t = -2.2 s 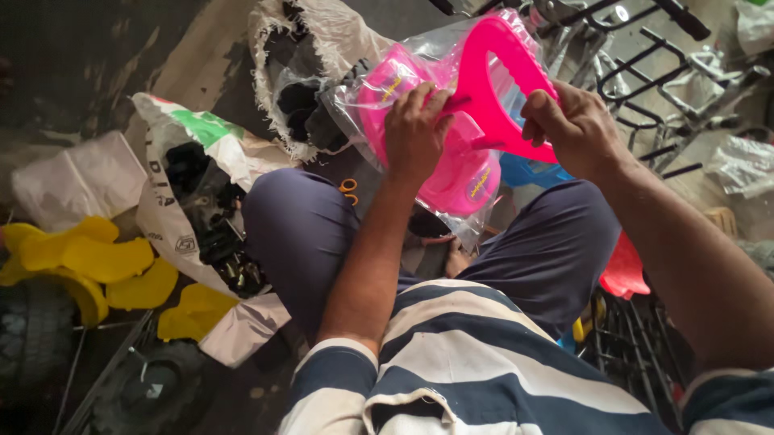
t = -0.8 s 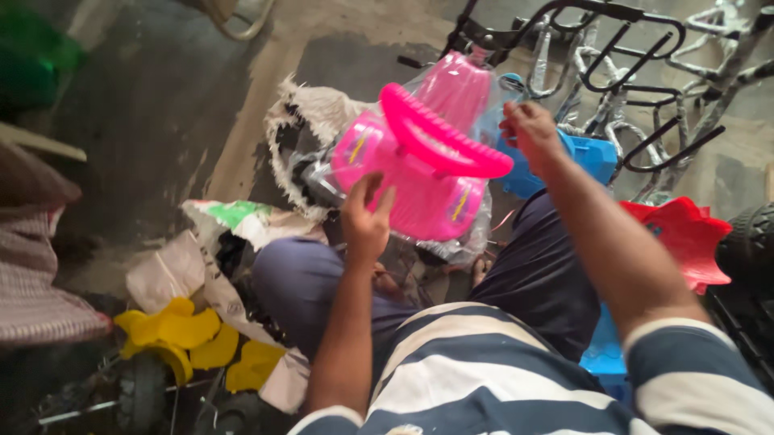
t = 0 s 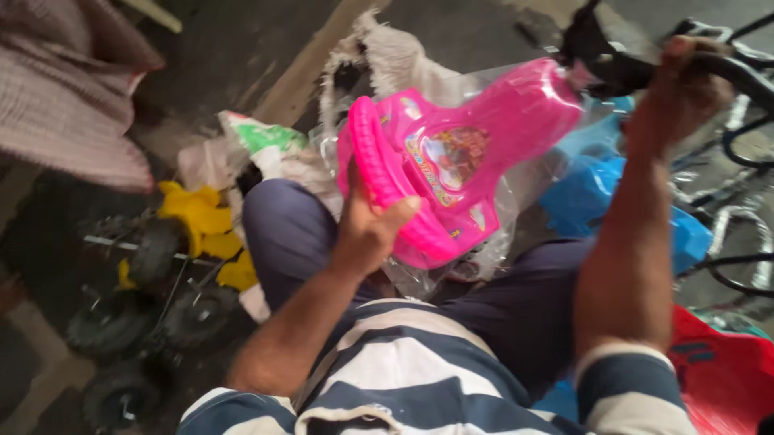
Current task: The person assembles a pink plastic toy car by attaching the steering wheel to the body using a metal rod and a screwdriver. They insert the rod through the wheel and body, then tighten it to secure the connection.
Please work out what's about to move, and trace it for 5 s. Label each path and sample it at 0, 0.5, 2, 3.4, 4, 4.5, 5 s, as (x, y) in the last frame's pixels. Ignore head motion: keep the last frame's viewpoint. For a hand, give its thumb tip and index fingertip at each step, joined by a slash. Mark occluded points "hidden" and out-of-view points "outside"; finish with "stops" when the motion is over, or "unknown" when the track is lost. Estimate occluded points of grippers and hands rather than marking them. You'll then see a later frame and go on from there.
pink plastic loop handle (backrest): (385, 175) (317, 147) (394, 119) (388, 132) (399, 140) (395, 176) (368, 154)
toy tricycle with pink seat and black handlebar: (472, 151) (461, 175) (500, 201) (522, 205) (518, 210) (515, 217) (508, 222)
left hand: (415, 201)/(386, 141) (294, 150)/(313, 109) (377, 101)/(362, 65) (373, 121)/(375, 84) (382, 129)/(386, 95) (394, 146)/(389, 146) (359, 118)/(363, 103)
right hand: (681, 53)/(677, 59) (597, 238)/(623, 235) (553, 231)/(573, 201) (683, 260)/(688, 257) (735, 280)/(712, 281) unknown

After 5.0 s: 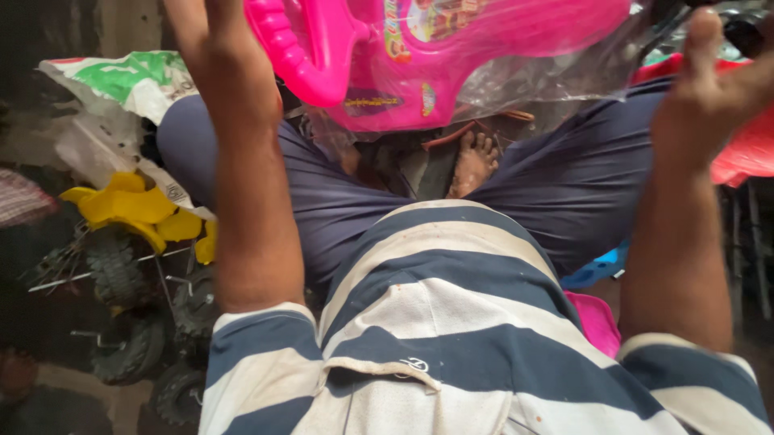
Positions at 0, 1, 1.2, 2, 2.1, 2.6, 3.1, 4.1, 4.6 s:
thin bent metal rod tool: hidden hidden hidden hidden hidden (454, 150) (502, 166) (638, 213) (447, 96)
left hand: outside (227, 101)/(203, 99) (228, 131)/(199, 125) (258, 148)/(225, 136) (259, 149)/(228, 138) (216, 163)/(183, 149) (229, 192)/(200, 180) (499, 187)/(507, 137) (373, 90)/(399, 84)
right hand: (714, 23)/(751, 21) (653, 111)/(675, 105) (667, 107)/(689, 97) (640, 133)/(652, 119) (640, 132)/(651, 117) (608, 124)/(612, 108) (605, 144)/(601, 125) (697, 215)/(693, 190) (485, 105)/(460, 81)

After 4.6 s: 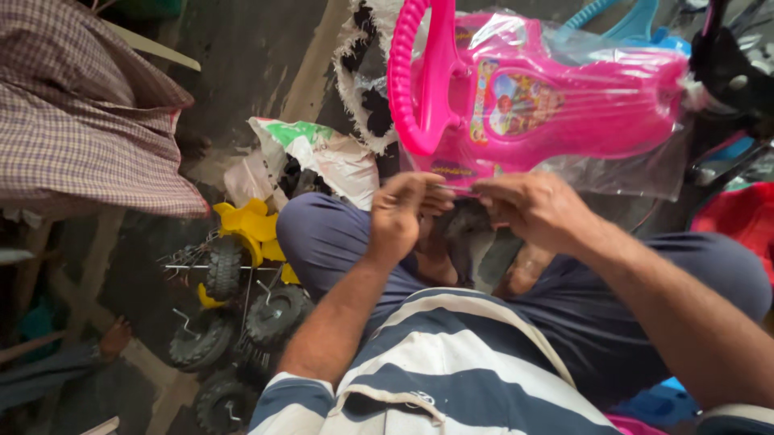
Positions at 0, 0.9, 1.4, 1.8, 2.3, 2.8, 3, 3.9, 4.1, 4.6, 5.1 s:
pink plastic loop handle (backrest): (426, 73) (426, 73) (430, 66) (429, 67) (429, 66) (404, 54) (401, 54) (411, 46) (410, 47) (408, 50) (429, 64)
thin bent metal rod tool: (466, 193) (519, 103) (520, 91) (521, 94) (519, 96) (516, 101) (517, 103) stops
left hand: (412, 182)/(434, 181) (359, 60)/(376, 57) (418, 30)/(409, 13) (413, 33)/(410, 8) (415, 29)/(412, 3) outside outside outside outside (396, 2)/outside (419, 30)/(421, 2)
right hand: (496, 204)/(476, 184) (537, 92)/(531, 54) (524, 83)/(511, 53) (527, 87)/(515, 56) (530, 91)/(514, 55) (527, 91)/(509, 74) (526, 93)/(508, 77) (529, 97)/(513, 76) stops

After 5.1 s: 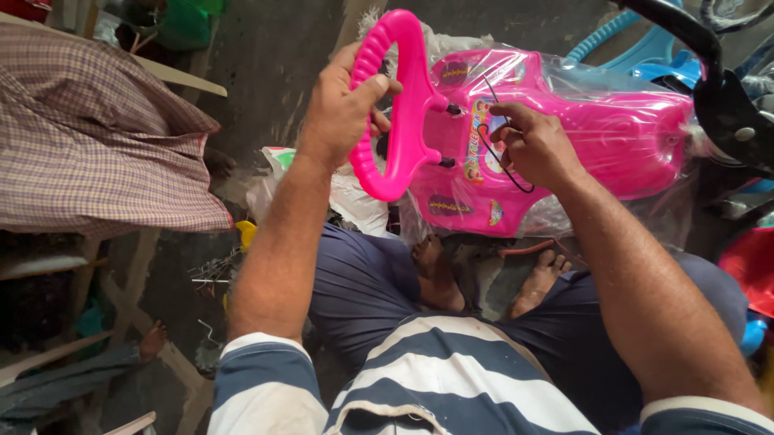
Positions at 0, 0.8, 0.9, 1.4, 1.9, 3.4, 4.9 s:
pink plastic loop handle (backrest): (397, 106) (408, 109) (407, 109) (407, 111) (398, 115) (400, 127) (379, 128)
toy tricycle with pink seat and black handlebar: (578, 145) (578, 145) (578, 145) (578, 145) (578, 145) (578, 145) (531, 157)
thin bent metal rod tool: (497, 138) (497, 129) (496, 130) (481, 110) (469, 105) (465, 111) (671, 369)
left hand: (380, 80)/(384, 52) (393, 83)/(397, 58) (392, 84)/(397, 57) (390, 86)/(391, 61) (382, 102)/(408, 69) (387, 115)/(394, 96) (406, 202)/(390, 174)
right hand: (508, 129)/(492, 109) (507, 130)/(493, 96) (506, 129)/(492, 96) (498, 126)/(484, 104) (489, 113)/(485, 107) (491, 120)/(477, 110) (682, 322)/(725, 302)

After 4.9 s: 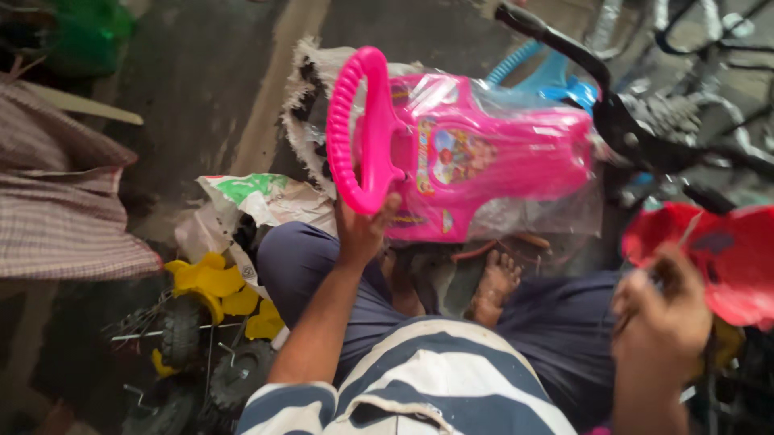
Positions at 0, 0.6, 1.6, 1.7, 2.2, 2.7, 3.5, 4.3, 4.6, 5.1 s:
pink plastic loop handle (backrest): (365, 130) (345, 122) (343, 91) (344, 92) (349, 98) (342, 97) (347, 89) (337, 92) (334, 94) (347, 90)
toy tricycle with pink seat and black handlebar: (496, 155) (467, 188) (408, 199) (400, 197) (410, 201) (403, 183) (409, 183) (405, 180) (401, 183) (449, 162)
thin bent metal rod tool: (631, 308) hidden (343, 136) (332, 137) (319, 134) (351, 126) (393, 116) (393, 116) (398, 109) (488, 90)
left hand: (393, 199)/(375, 174) (347, 164)/(336, 143) (336, 122)/(345, 120) (339, 125)/(347, 122) (346, 130)/(353, 127) (346, 133)/(361, 128) (366, 133)/(364, 128) (357, 121)/(366, 121) (359, 123)/(362, 119) (376, 129)/(374, 123)
right hand: (632, 269)/(658, 247) (616, 185)/(641, 181) (379, 205)/(381, 177) (376, 205)/(369, 177) (370, 206)/(353, 174) (409, 170)/(419, 120) (398, 187)/(427, 138) (403, 183)/(428, 140) (397, 179)/(432, 130) (499, 235)/(520, 172)

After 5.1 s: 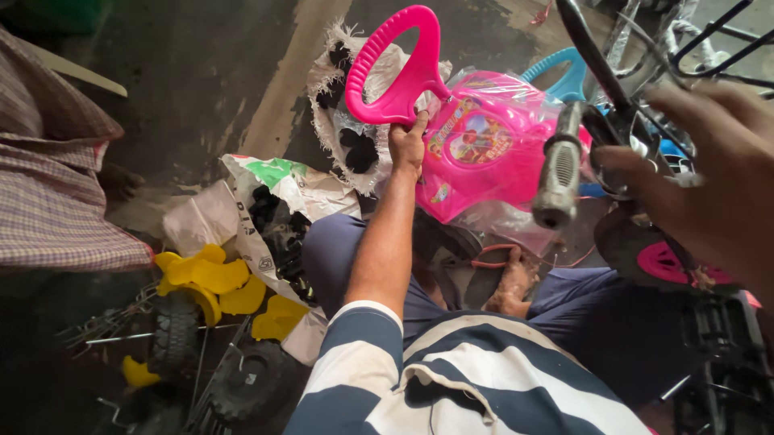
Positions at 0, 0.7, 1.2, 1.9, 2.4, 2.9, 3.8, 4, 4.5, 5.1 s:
pink plastic loop handle (backrest): (399, 70) (406, 70) (406, 72) (404, 72) (403, 71) (394, 68) (370, 67) (372, 67) (379, 86) (398, 93)
thin bent metal rod tool: (653, 51) (521, 70) (470, 77) (457, 83) (474, 73) (473, 86) (471, 86) (468, 87) (463, 94) (462, 90)
left hand: (423, 113)/(418, 108) (424, 108)/(431, 108) (429, 113)/(437, 114) (436, 123)/(434, 107) (416, 106)/(419, 105) (376, 96)/(377, 91) (355, 90)/(354, 84) (360, 91)/(359, 81) (368, 110)/(364, 107) (391, 121)/(386, 113)
right hand: (636, 187)/(663, 130) (466, 200)/(447, 167) (496, 85)/(487, 88) (482, 89)/(471, 90) (462, 111)/(481, 101) (438, 137)/(476, 100) (440, 141)/(480, 108) (438, 141)/(477, 108) (438, 147)/(472, 112) (435, 145)/(472, 105)

